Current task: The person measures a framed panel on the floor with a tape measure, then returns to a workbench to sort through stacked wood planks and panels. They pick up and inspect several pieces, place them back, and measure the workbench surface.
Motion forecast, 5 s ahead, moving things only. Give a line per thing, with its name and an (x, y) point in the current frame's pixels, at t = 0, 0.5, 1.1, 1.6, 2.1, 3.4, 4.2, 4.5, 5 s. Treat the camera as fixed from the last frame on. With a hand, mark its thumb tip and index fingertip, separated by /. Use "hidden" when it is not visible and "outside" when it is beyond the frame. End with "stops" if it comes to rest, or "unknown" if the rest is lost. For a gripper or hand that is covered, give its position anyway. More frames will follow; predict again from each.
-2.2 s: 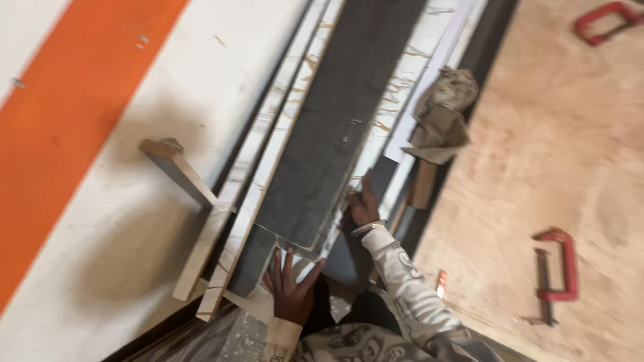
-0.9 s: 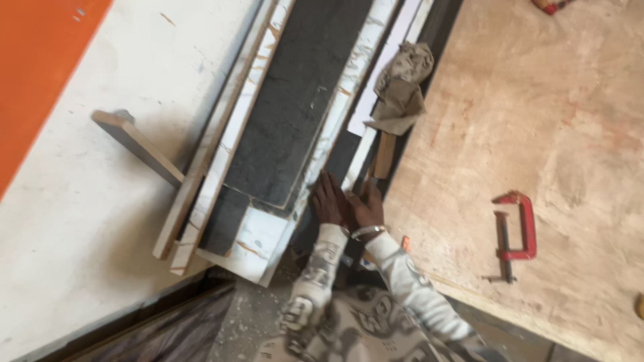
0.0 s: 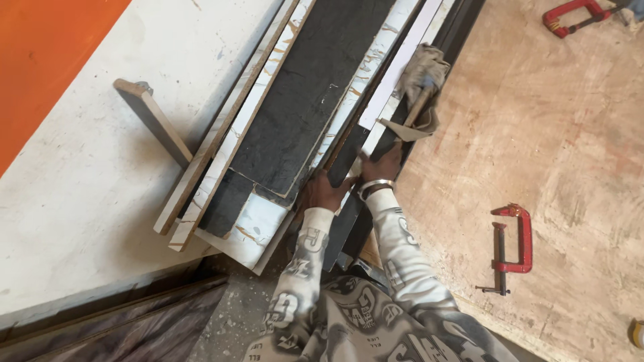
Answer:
wide dark grey panel with round fittings: (310, 85) (310, 85) (310, 85) (310, 85) (310, 85) (310, 85) (353, 139) (335, 219) (316, 292)
black plank with a slot: (350, 151) (370, 113) (256, 73) (251, 67) (250, 62) (206, 125) stops
khaki cloth cap: (421, 85) (429, 105) (310, 71) (303, 63) (307, 66) (434, 189) stops
short wooden stick with blue tip: (415, 113) (417, 120) (303, 82) (294, 79) (287, 77) (427, 154) stops
pale lilac-white strip: (397, 60) (403, 27) hidden hidden hidden hidden hidden hidden hidden
long white marble-patterned strip: (387, 116) (403, 92) (289, 91) (301, 75) (292, 69) (270, 102) stops
left hand: (356, 181)/(330, 176) (337, 214)/(310, 192) (220, 193)/(192, 182) (219, 176)/(188, 157) (221, 181)/(202, 165) (277, 199)/(249, 184) (294, 289)/(293, 286) outside outside
right hand: (356, 145)/(405, 134) (362, 158)/(374, 145) (257, 140)/(272, 117) (251, 109)/(266, 105) (284, 98)/(296, 64) (370, 172)/(377, 157) (350, 242)/(342, 225) (387, 174)/(367, 168) (343, 325)/(347, 286)

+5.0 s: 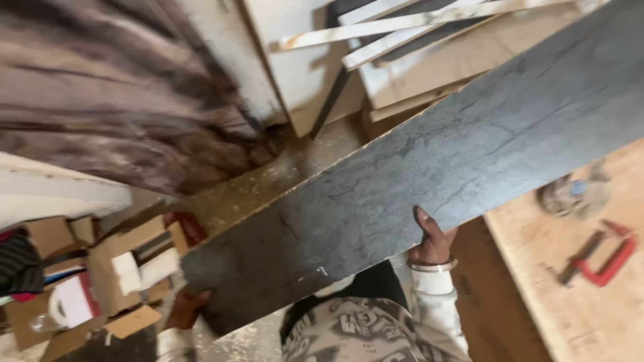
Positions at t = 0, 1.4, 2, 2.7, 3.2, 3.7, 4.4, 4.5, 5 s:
wide dark grey panel with round fittings: (433, 166) (266, 107) (259, 75) (270, 78) (257, 83) (244, 59) stops
long dark grey panel: (443, 35) (443, 35) (443, 35) (443, 35) (443, 35) (533, 45) (408, 108) (394, 116) (306, 65)
long white marble-patterned strip: (443, 17) (443, 17) (443, 17) (517, 75) (475, 99) stops
left hand: (221, 298)/(198, 291) (268, 123)/(260, 109) (262, 94)/(254, 86) (266, 79)/(251, 71) (246, 80)/(204, 66) (334, 110)/(331, 98) (231, 217)/(230, 199) (200, 227)/(199, 212) (220, 166)/(190, 110)
right hand: (420, 216)/(443, 193) (268, 115)/(290, 75) (283, 79)/(304, 46) (375, 117)/(387, 102) (413, 57)/(416, 63) (477, 131)/(476, 130) (469, 96)/(465, 92) (432, 115)/(435, 107) (242, 178)/(255, 152)

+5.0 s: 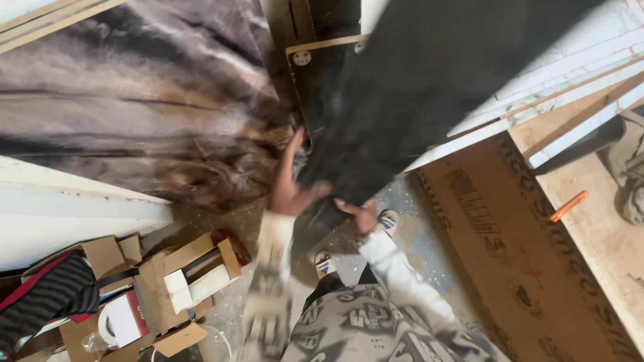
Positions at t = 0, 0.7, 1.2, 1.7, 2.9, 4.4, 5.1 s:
long dark grey panel: (423, 90) (334, 98) (334, 60) (336, 51) stops
wide white marble-patterned panel: (584, 50) (584, 50) (584, 50) (584, 50) (623, 36) (581, 80) (487, 131)
pale lilac-white strip: (563, 85) (563, 85) (563, 85) (563, 85) (628, 71) (571, 50) (571, 50)
left hand: (328, 188)/(298, 135) (338, 120)/(310, 102) (343, 106)/(298, 85) (380, 128)/(356, 107) (414, 126)/(422, 128) (333, 210)/(332, 204) (286, 227)/(283, 222)
right hand: (335, 197)/(345, 171) (332, 130)/(345, 114) (349, 108)/(375, 97) (473, 139)/(491, 142) (583, 97)/(575, 90) (629, 116)/(630, 104) (485, 184)/(506, 167)

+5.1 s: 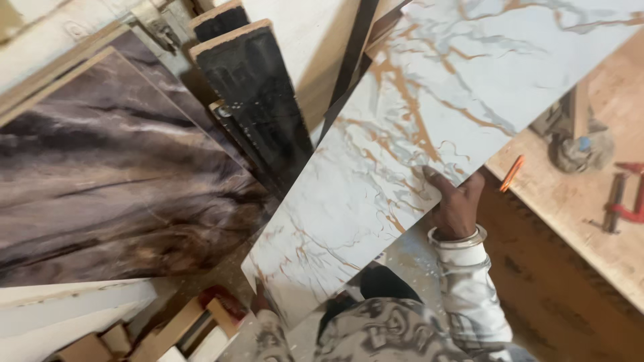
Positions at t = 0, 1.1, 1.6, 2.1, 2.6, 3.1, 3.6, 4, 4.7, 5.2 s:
wide white marble-patterned panel: (413, 131) (306, 127) (286, 145) (265, 123) (268, 116) (256, 107) (256, 107) hidden hidden hidden
black plank with a slot: (422, 40) (422, 40) (422, 40) (422, 40) (422, 40) (430, 39) (448, 49) (460, 35) (497, 27) (504, 30)
pale lilac-white strip: (468, 38) (468, 38) (468, 38) (468, 38) (468, 38) (468, 38) (502, 6) hidden hidden outside
long white marble-patterned strip: (474, 88) (474, 88) (474, 88) (474, 88) (474, 88) (474, 88) (524, 37) (519, 21) (542, 3) outside
left hand: (264, 271)/(262, 266) (275, 182)/(272, 177) (275, 183)/(267, 180) (263, 161)/(250, 157) (264, 163)/(251, 156) (396, 105)/(367, 77) (425, 93)/(391, 78) (437, 86)/(399, 52) (447, 89)/(427, 79) (451, 100)/(423, 76)
right hand: (429, 178)/(442, 157) (341, 171)/(345, 167) (316, 156)/(320, 138) (309, 128)/(317, 111) (375, 158)/(386, 145) (429, 119)/(445, 115) (460, 78)/(469, 86) (455, 67)/(458, 79) (476, 53)/(473, 56) (472, 59)/(477, 61)

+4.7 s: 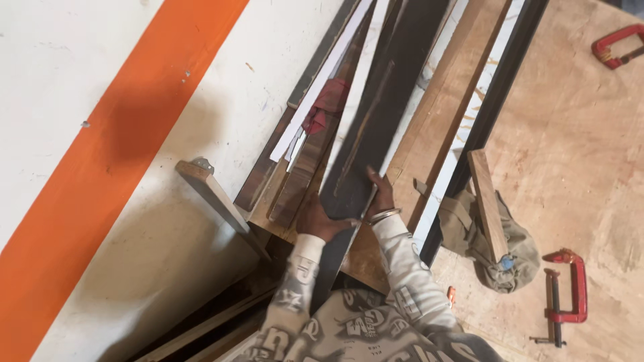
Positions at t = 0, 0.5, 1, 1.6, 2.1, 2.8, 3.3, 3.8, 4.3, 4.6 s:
black plank with a slot: (382, 111) (393, 115) (369, 72) (338, 91) (353, 98) (375, 122) (387, 117) (396, 105) (402, 119) (407, 131)
pale lilac-white strip: hidden (409, 12) (388, 51) (368, 89) (378, 71) (394, 45) (394, 45) (378, 81) (386, 86) (402, 91)
long white marble-patterned strip: (418, 96) (455, 28) (420, 18) hidden hidden (334, 132) (348, 98) (331, 143) stops
white marble strip with gold veins: (468, 126) (468, 126) (468, 126) (468, 126) (474, 107) (409, 97) (364, 88) (372, 68) stops
left hand: (351, 219)/(329, 196) (360, 226)/(322, 198) (341, 204)/(297, 176) (311, 172)/(272, 147) (336, 180)/(304, 156) (350, 229)/(341, 196) (301, 169)/(276, 144) (345, 214)/(316, 186) (358, 227)/(313, 202) (359, 217)/(320, 190)
right hand: (367, 168)/(368, 159) (366, 174)/(374, 162) (334, 155)/(360, 130) (330, 131)/(349, 115) (411, 180)/(453, 165) (368, 136)/(393, 118) (324, 129)/(345, 100) (357, 154)/(396, 133) (372, 173)/(404, 154) (373, 172)/(392, 165)

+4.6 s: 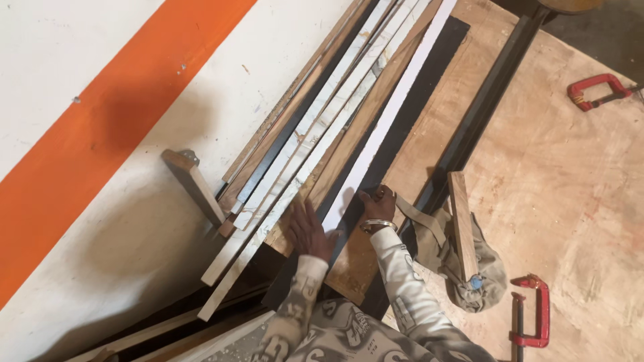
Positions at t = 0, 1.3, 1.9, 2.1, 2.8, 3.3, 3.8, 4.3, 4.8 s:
black plank with a slot: (392, 151) (431, 130) (311, 88) (314, 92) (331, 101) (361, 127) (359, 110) (355, 76) (322, 78)
pale lilac-white strip: (390, 113) (421, 176) (352, 79) (365, 80) (368, 81) stops
white marble strip with gold veins: (357, 96) (357, 96) (357, 96) (357, 96) (355, 105) (365, 76) (382, 22) stops
plain light wooden strip: (367, 116) (453, 118) (327, 67) (326, 80) (344, 91) (307, 84) (311, 86) (311, 86) hidden
left hand: (340, 230)/(303, 199) (362, 243)/(351, 228) (292, 163)/(272, 138) (293, 170)/(270, 137) (274, 161)/(260, 158) (256, 182)/(250, 181) (288, 193)/(271, 178) (306, 224)/(262, 173) (285, 175)/(284, 145)
right hand: (357, 187)/(376, 182) (401, 190)/(402, 181) (313, 116)/(331, 105) (298, 117)/(337, 91) (350, 154)/(375, 135) (331, 182)/(350, 166) (339, 164)/(344, 173) (346, 128)/(346, 136) (318, 113)/(340, 96)

